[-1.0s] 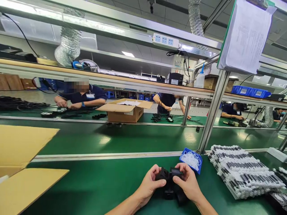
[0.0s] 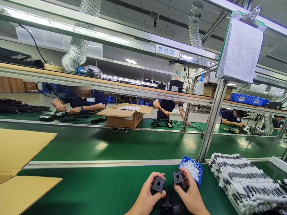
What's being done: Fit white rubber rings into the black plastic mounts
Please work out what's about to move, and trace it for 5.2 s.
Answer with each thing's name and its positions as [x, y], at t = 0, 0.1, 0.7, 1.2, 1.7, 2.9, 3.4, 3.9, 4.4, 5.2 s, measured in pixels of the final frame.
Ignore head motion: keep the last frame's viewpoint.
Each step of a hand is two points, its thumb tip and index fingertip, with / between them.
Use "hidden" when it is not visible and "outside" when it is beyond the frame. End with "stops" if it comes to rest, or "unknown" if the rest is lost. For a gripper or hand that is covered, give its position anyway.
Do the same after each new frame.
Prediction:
black plastic mount: [158, 185] [155, 184] [165, 186] [166, 185] [166, 185] [166, 185] [165, 187] [166, 191] hidden hidden
black plastic mount: [178, 178] [179, 182] [175, 186] [175, 187] [175, 187] [175, 187] [173, 186] [173, 190] [176, 196] [176, 196]
black plastic mount: [167, 205] [167, 205] [167, 205] [167, 205] [171, 214] [166, 202] [163, 201] [163, 203] outside outside
black plastic mount: [179, 208] [179, 208] [179, 208] [179, 208] [183, 209] [183, 203] [173, 199] [173, 201] [178, 213] [178, 213]
small blue bin of white rings: [191, 170] [191, 170] [191, 170] [191, 170] [191, 170] [191, 170] [191, 170] [191, 170] [188, 176] [189, 177]
left hand: [165, 190]/[162, 178] [162, 191]/[160, 180] [162, 194]/[166, 176] [163, 209]/[172, 199] outside [166, 211]/[170, 187] outside/[170, 180] [171, 213]/[174, 185] outside/[182, 201] [169, 197]/[173, 190]
right hand: [177, 185]/[179, 170] [176, 189]/[176, 175] [175, 196]/[173, 181] [180, 208]/[180, 193] outside/[182, 200] outside/[184, 201] outside/[174, 187] [192, 179]/[192, 181] [185, 177]/[188, 183] [179, 182]/[178, 189]

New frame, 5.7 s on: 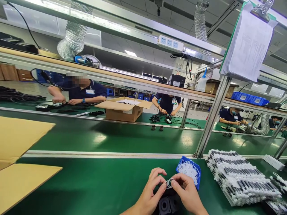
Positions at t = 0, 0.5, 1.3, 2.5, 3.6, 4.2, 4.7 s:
white rubber ring: [168, 185] [167, 191] [165, 202] [165, 203] [165, 203] [166, 201] [164, 204]
white rubber ring: hidden hidden hidden [175, 203] [175, 196] stops
left hand: [165, 184]/[165, 189] [161, 182]/[158, 187] [164, 183]/[166, 185] outside/[171, 204] outside/[176, 198] [161, 195]/[169, 184] [156, 199]/[168, 182]
right hand: [171, 181]/[169, 183] [175, 178]/[173, 182] [185, 166]/[182, 164] [179, 204]/[177, 199] [179, 201]/[175, 198] [178, 199]/[172, 195] outside/[164, 206]

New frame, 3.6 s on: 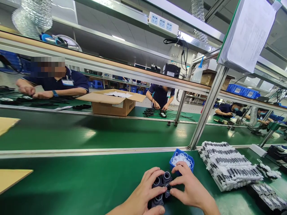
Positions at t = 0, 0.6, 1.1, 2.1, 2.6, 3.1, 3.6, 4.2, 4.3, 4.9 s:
left hand: [162, 211]/[169, 190] [154, 189]/[162, 178] [148, 193]/[161, 176] [152, 197]/[163, 175] [149, 193]/[161, 168] [151, 192]/[162, 172] [148, 198]/[161, 169] [146, 178]/[150, 181] [146, 177]/[150, 180] [150, 181]/[152, 187]
right hand: [172, 192]/[168, 190] [171, 191]/[166, 188] [164, 208]/[157, 199] [161, 206]/[159, 203] [160, 207]/[154, 196] [156, 209]/[160, 201] outside/[158, 201] outside/[150, 182] outside/[150, 183] [155, 205]/[156, 178]

